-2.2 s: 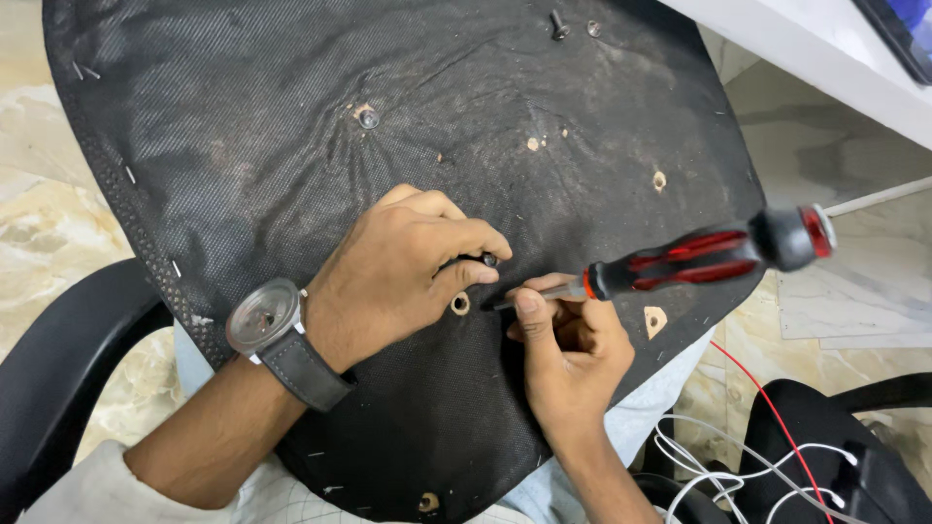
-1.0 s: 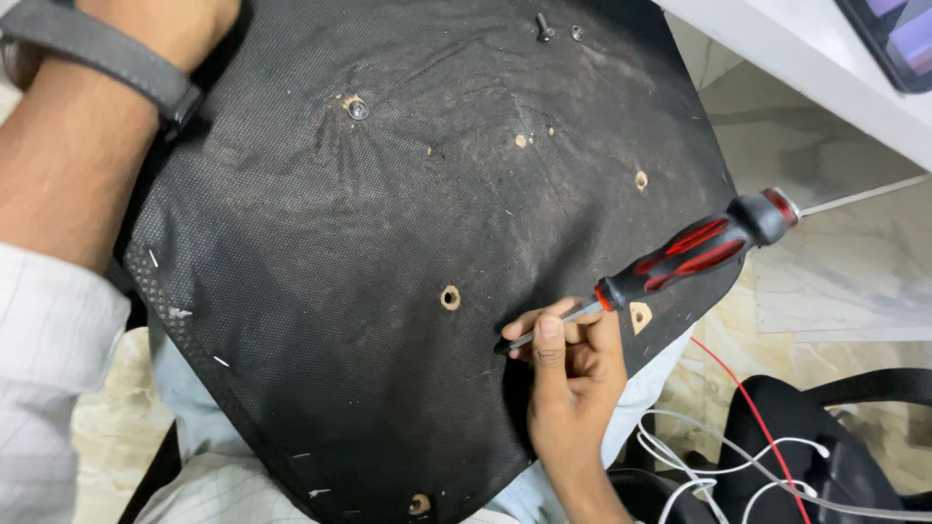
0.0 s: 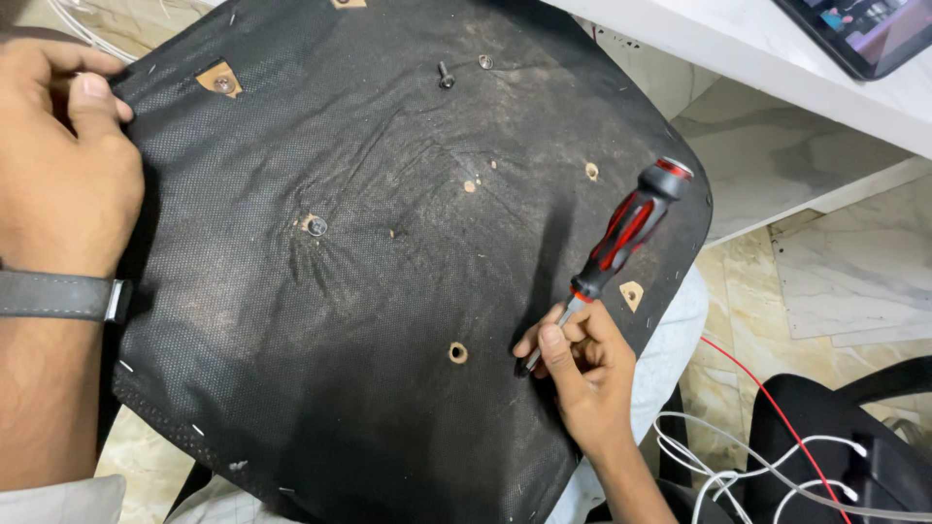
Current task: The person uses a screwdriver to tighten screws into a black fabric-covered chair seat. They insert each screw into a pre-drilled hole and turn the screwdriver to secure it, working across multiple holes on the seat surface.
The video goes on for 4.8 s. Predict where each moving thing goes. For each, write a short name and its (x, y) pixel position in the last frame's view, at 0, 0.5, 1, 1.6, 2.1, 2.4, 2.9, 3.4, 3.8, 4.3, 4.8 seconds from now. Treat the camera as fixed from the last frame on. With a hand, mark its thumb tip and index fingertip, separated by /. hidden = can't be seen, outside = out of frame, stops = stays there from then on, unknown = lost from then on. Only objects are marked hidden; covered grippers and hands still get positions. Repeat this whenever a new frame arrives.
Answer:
red and black screwdriver: (612, 253) (605, 261) (607, 258) (607, 257) (608, 257) (604, 255) (607, 255) (597, 255) (601, 280) (640, 309) (635, 310)
left hand: (83, 96)/(106, 93) (93, 91)/(119, 85) (127, 100)/(148, 92) (115, 92)/(137, 93) (128, 83)/(142, 67) (114, 73)/(124, 56) (87, 89)/(94, 67) (120, 89)/(133, 69) (146, 68)/(171, 50) (399, 270)/(404, 272) (453, 367)/(453, 341)
right hand: (547, 324)/(549, 334) (536, 330)/(541, 337) (536, 330)/(542, 335) (538, 329)/(543, 336) (536, 332)/(539, 333) (536, 329)/(539, 331) (541, 330)/(546, 336) (534, 329)/(545, 337) (529, 348)/(533, 357) (540, 351)/(542, 349) (534, 349)/(535, 346)

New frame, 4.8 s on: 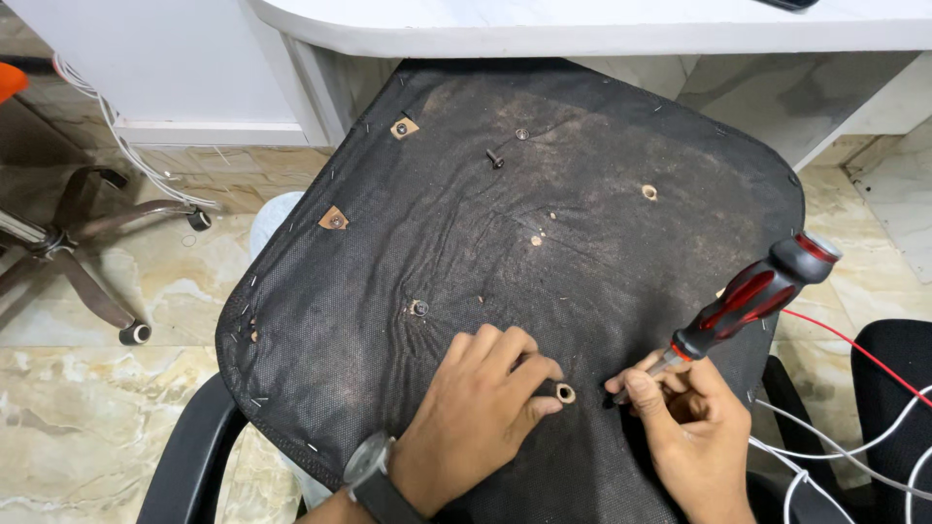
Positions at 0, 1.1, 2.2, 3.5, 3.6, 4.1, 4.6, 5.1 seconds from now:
red and black screwdriver: (725, 316) (729, 314) (707, 315) (681, 304) (681, 301) (667, 311) (683, 314) (685, 345)
black screw: hidden (486, 409) (564, 382) (563, 382) (564, 382) (565, 383) stops
left hand: (560, 404)/(554, 381) (488, 417)/(495, 404) (574, 402)/(564, 379) (575, 404)/(544, 372) (575, 404)/(545, 373) (576, 405)/(550, 379) stops
right hand: (634, 375)/(635, 372) (637, 375)/(638, 372) (598, 355)/(604, 356) (596, 363)/(597, 353) (596, 361)/(594, 349) (587, 367)/(594, 357) (596, 365)/(602, 349) (589, 378)/(584, 370)

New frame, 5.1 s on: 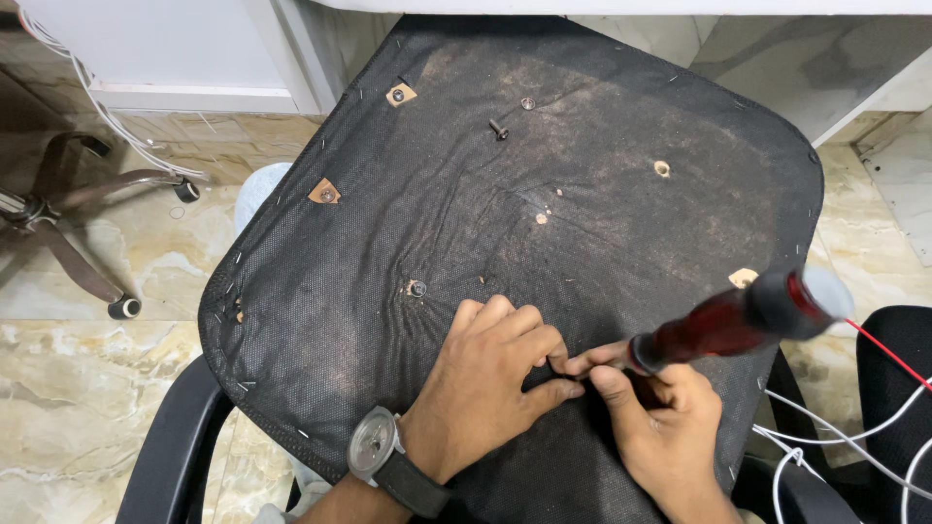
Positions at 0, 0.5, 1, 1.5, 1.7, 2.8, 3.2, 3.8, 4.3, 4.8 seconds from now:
red and black screwdriver: (699, 333) (686, 329) (680, 319) (682, 323) (681, 321) (684, 314) (693, 336) (681, 328) (700, 323) (706, 335)

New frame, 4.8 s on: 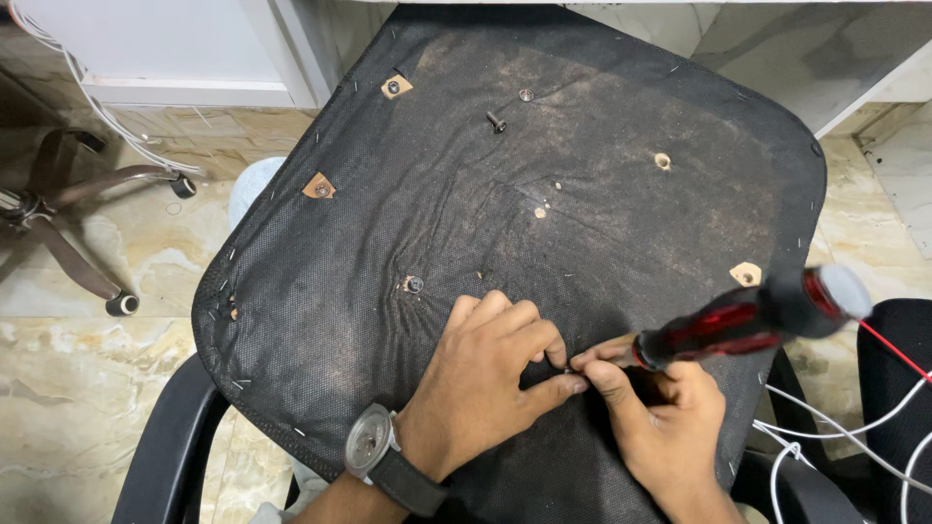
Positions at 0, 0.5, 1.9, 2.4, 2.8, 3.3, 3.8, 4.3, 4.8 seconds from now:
red and black screwdriver: (706, 330) (693, 332) (691, 317) (682, 306) (676, 328) (642, 282) (634, 287) (639, 296) (659, 326)
left hand: (581, 390)/(554, 368) (581, 391)/(553, 366) (577, 387)/(550, 360) (577, 387)/(548, 356) (546, 364)/(527, 333) (548, 345)/(536, 333) (546, 328)/(531, 325) (532, 282)/(516, 288) (445, 332)/(448, 289)
right hand: (596, 362)/(598, 360) (592, 364)/(594, 355) (600, 358)/(597, 349) (600, 357)/(591, 346) (584, 365)/(576, 349) (576, 350)/(577, 348) (583, 356)/(573, 346) (589, 358)/(577, 343) (592, 350)/(587, 354)

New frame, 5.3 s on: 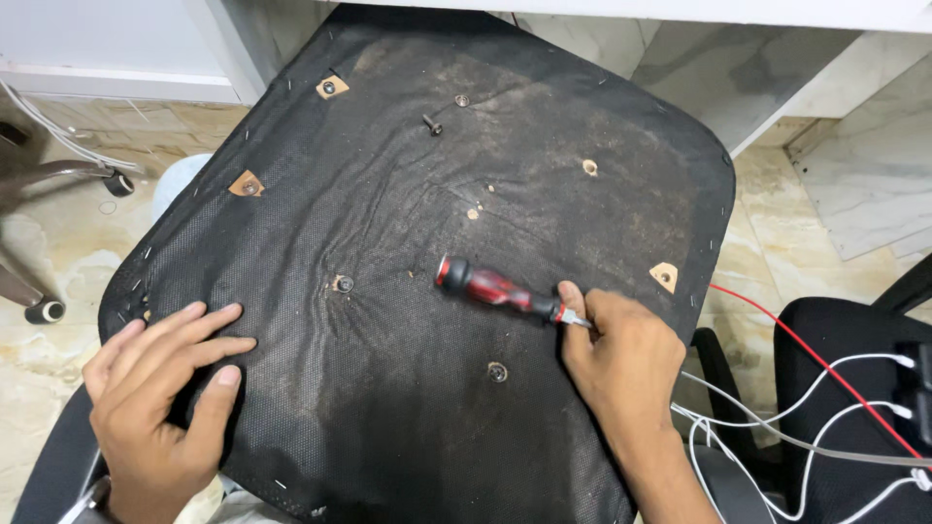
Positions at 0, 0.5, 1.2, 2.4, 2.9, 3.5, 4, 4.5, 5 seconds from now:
red and black screwdriver: (517, 297) (584, 306) (606, 236) (383, 464) (460, 401) (517, 268) (648, 211) (709, 253) (693, 236)
black fabric chair seat: (425, 268) (443, 230) (442, 221) (405, 253) (400, 262) (400, 262) (389, 258) (377, 241) (368, 238)
black screw: (433, 125) (433, 125) (433, 125) (433, 125) (433, 125) hidden hidden (173, 331) (338, 341)
left hand: (232, 363)/(240, 344) (216, 251)/(234, 251) (218, 254)/(173, 203) (226, 50)/(206, 55) (496, 188)/(543, 158) (476, 225)/(469, 210) (240, 345)/(251, 339) (137, 360)/(153, 346) (337, 357)/(354, 334)
right hand: (564, 290)/(592, 322) (654, 287)/(667, 287) (650, 271)/(667, 268) (477, 464)/(494, 445) (521, 455)/(518, 413) (539, 328)/(537, 305) (646, 259)/(671, 211) (680, 288)/(696, 278) (662, 272)/(677, 272)

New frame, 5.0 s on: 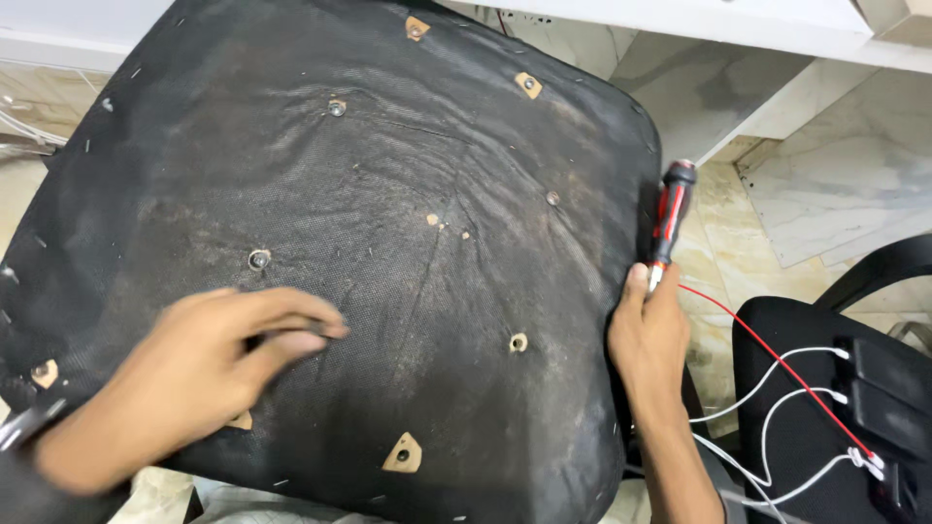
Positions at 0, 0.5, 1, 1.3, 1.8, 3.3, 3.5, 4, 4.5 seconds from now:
red and black screwdriver: (667, 236) (638, 214) (670, 238) (670, 227) (721, 288) (713, 357) (709, 350) (727, 360) (710, 366)
black fabric chair seat: (354, 223) (330, 232) (357, 234) stops
black screw: (317, 329) (520, 286) (516, 335) (522, 334) (534, 316) (533, 344) (532, 347) (531, 341) (532, 336)
left hand: (322, 340)/(340, 318) (523, 304)/(524, 290) (525, 359)/(512, 343) (529, 354)/(515, 337) (538, 331)/(524, 322) (540, 356)/(527, 345) (540, 359)/(540, 344) (539, 355)/(534, 346) (542, 348)/(526, 338)
right hand: (639, 268)/(651, 270) (619, 244)/(627, 254) (655, 277)/(667, 287) (645, 273)/(631, 303) (639, 289)/(612, 295) (612, 349)/(598, 340) (610, 348)/(597, 338) (644, 357)/(614, 343) (618, 357)/(603, 342)

